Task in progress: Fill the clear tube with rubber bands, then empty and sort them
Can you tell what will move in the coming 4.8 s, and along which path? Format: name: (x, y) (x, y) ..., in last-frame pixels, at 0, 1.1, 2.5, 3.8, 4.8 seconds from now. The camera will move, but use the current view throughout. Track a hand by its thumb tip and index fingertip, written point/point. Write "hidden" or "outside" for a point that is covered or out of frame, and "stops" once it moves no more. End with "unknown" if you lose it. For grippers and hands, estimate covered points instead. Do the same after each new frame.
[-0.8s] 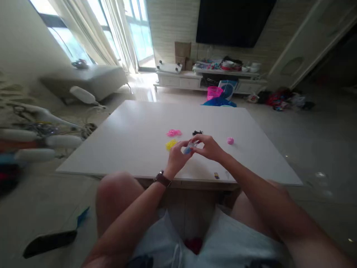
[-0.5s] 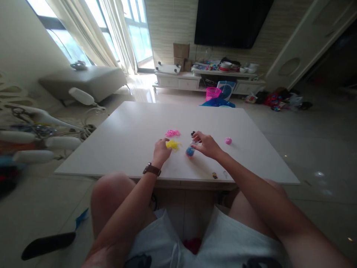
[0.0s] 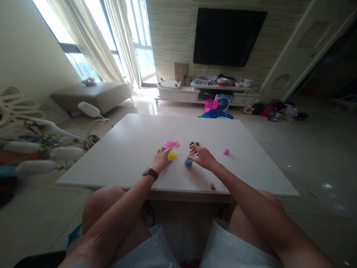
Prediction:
clear tube with blue rubber bands inside: (190, 159) (177, 165) stops
left hand: (172, 161)/(172, 149) (172, 158)/(175, 156) (175, 154)/(174, 155) (174, 156)/(176, 161) (169, 157)/(171, 156)
right hand: (189, 158)/(189, 150) (179, 169)/(176, 163) (175, 170)/(178, 165) stops

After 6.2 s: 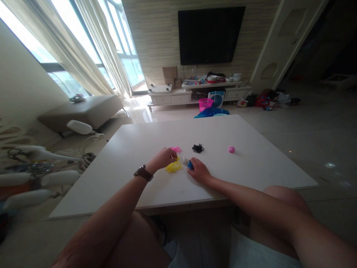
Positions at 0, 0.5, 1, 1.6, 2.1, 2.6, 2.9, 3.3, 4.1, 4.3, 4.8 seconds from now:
left hand: (175, 159)/(177, 160) (174, 160)/(179, 161) (175, 159)/(178, 158) (181, 162)/(180, 158) (186, 159)/(182, 155) (185, 162)/(186, 155) (189, 171)/(192, 159) (179, 152)/(180, 150) (170, 167)/(170, 167) (170, 166)/(169, 166) (175, 160)/(175, 161)

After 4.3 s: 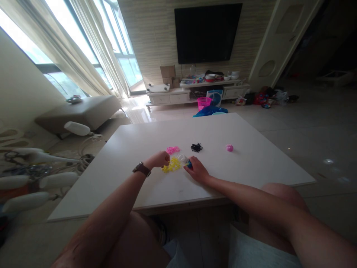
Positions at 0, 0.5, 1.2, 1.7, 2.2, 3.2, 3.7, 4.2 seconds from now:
left hand: (168, 165)/(167, 165) (173, 159)/(173, 160) (174, 160)/(175, 160) (174, 160)/(179, 160) (169, 167)/(168, 163) (167, 173)/(167, 168) (164, 168)/(166, 168) (172, 162)/(172, 161)

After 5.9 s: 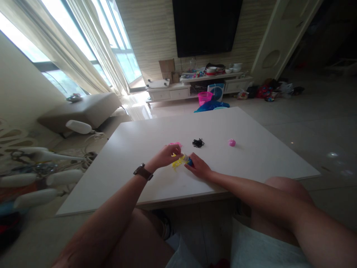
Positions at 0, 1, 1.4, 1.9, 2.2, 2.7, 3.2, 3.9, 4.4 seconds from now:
left hand: (181, 156)/(180, 156) (175, 168)/(178, 157) (175, 168)/(180, 155) (174, 161)/(175, 160) (174, 157)/(174, 157) (173, 154)/(173, 154) (178, 157)/(180, 158) stops

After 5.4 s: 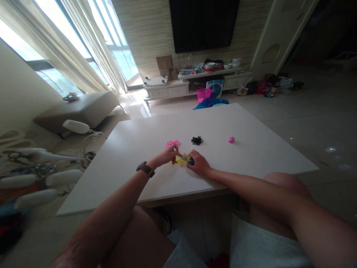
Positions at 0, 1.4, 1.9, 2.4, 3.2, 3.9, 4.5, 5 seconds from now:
left hand: (181, 155)/(177, 152) (184, 154)/(180, 150) (190, 161)/(189, 150) (179, 148)/(180, 146) (171, 163)/(173, 159) (173, 150)/(172, 151) (179, 153)/(178, 153) (174, 151)/(173, 150)

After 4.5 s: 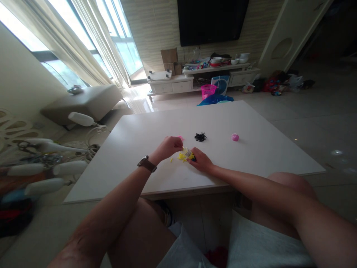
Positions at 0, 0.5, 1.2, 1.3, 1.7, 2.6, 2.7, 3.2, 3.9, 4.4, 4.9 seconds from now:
clear tube with blue rubber bands inside: (190, 155) (192, 151) (192, 151) (192, 151) (192, 151) (190, 155) (190, 155) (190, 153) (193, 152) (193, 152) (194, 148)
bunch of yellow rubber bands: (182, 158) (182, 158) (185, 156) (185, 156) (185, 152) (183, 153) (184, 151) (185, 151) (189, 148) (189, 148) (193, 151)
left hand: (182, 149)/(181, 148) (178, 146)/(176, 146) (181, 159)/(184, 158) (181, 159)/(183, 159) (179, 154)/(181, 152) (176, 153)/(178, 151) (178, 153)/(179, 151) (182, 150)/(179, 148) (185, 144)/(189, 143) (187, 149)/(188, 144) (179, 138)/(180, 136)
right hand: (188, 159)/(190, 156) (189, 155)/(193, 154) (189, 155)/(192, 154) (189, 155)/(192, 154) (190, 154)/(192, 152) (191, 158)/(188, 150) (190, 158)/(188, 150) (190, 157)/(188, 150) (190, 154)/(190, 150) (190, 155)/(191, 152) (192, 153)/(193, 150)

